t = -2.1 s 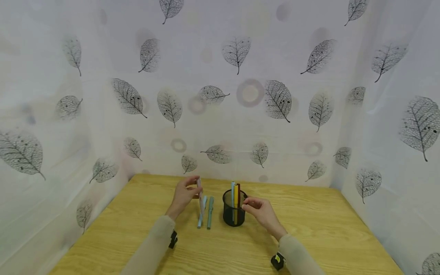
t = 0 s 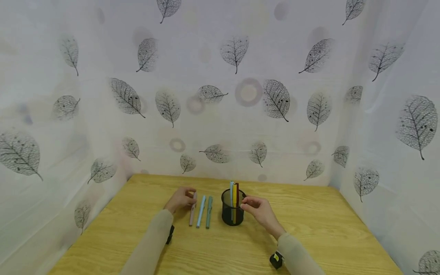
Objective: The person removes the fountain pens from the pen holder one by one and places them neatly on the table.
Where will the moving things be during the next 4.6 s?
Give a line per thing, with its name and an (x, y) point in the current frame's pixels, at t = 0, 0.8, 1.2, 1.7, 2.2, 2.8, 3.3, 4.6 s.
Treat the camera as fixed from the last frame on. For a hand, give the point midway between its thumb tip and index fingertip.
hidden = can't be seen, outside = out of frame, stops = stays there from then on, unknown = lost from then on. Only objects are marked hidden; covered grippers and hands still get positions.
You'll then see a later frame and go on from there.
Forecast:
left hand: (195, 197) (197, 198) (196, 198) (197, 196) (200, 191) (210, 187) (219, 185) (234, 188)

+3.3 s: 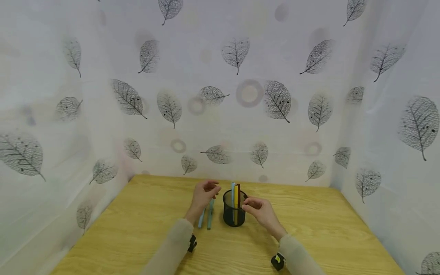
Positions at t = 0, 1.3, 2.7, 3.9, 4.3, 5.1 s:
yellow fountain pen: (236, 203) (236, 203) (234, 204) (229, 194) (223, 190) (214, 185)
left hand: (220, 186) (236, 189) (237, 191) (228, 178) (220, 173) (210, 169)

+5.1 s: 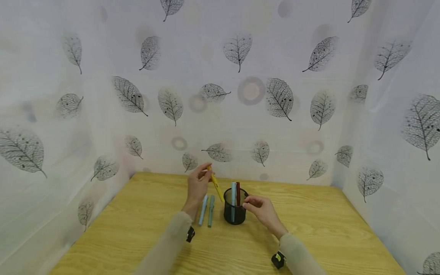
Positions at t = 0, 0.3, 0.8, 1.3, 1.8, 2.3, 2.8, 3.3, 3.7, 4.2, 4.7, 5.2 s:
yellow fountain pen: (215, 183) (214, 186) (208, 190) (205, 192) (199, 193) (195, 198) (192, 200) (189, 205) stops
left hand: (211, 167) (209, 170) (203, 173) (202, 178) (196, 179) (193, 183) (190, 186) (191, 191) (191, 195) stops

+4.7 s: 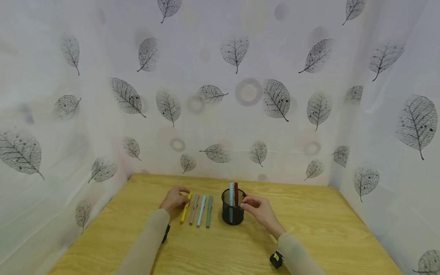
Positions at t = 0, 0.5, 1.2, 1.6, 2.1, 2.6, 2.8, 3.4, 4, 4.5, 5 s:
left hand: (189, 197) (189, 197) (189, 197) (188, 197) (187, 196) (193, 193) (196, 193) (206, 188) (216, 188) (225, 188) (228, 186)

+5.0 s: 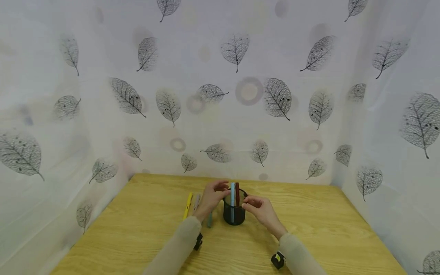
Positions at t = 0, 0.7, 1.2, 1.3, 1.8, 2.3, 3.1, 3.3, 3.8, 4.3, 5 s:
light blue fountain pen: (232, 202) (232, 202) (232, 202) (232, 202) (230, 198) (229, 195) (228, 193) (227, 190) (222, 186) (211, 186) (203, 194)
left hand: (229, 186) (233, 186) (233, 186) (233, 185) (230, 182) (230, 179) (228, 177) (225, 175) (217, 172) (206, 173) (201, 181)

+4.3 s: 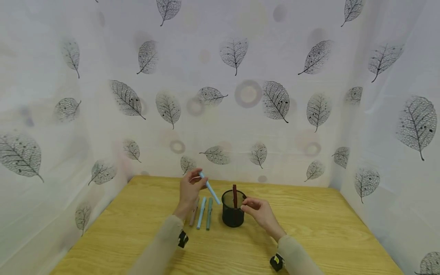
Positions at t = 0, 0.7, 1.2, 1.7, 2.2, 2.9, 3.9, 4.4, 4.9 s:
light blue fountain pen: (210, 188) (202, 196) (195, 203) (189, 204) (185, 203) (182, 204) (180, 209) stops
left hand: (205, 175) (200, 182) (195, 189) (188, 190) (185, 190) (183, 193) (182, 200) stops

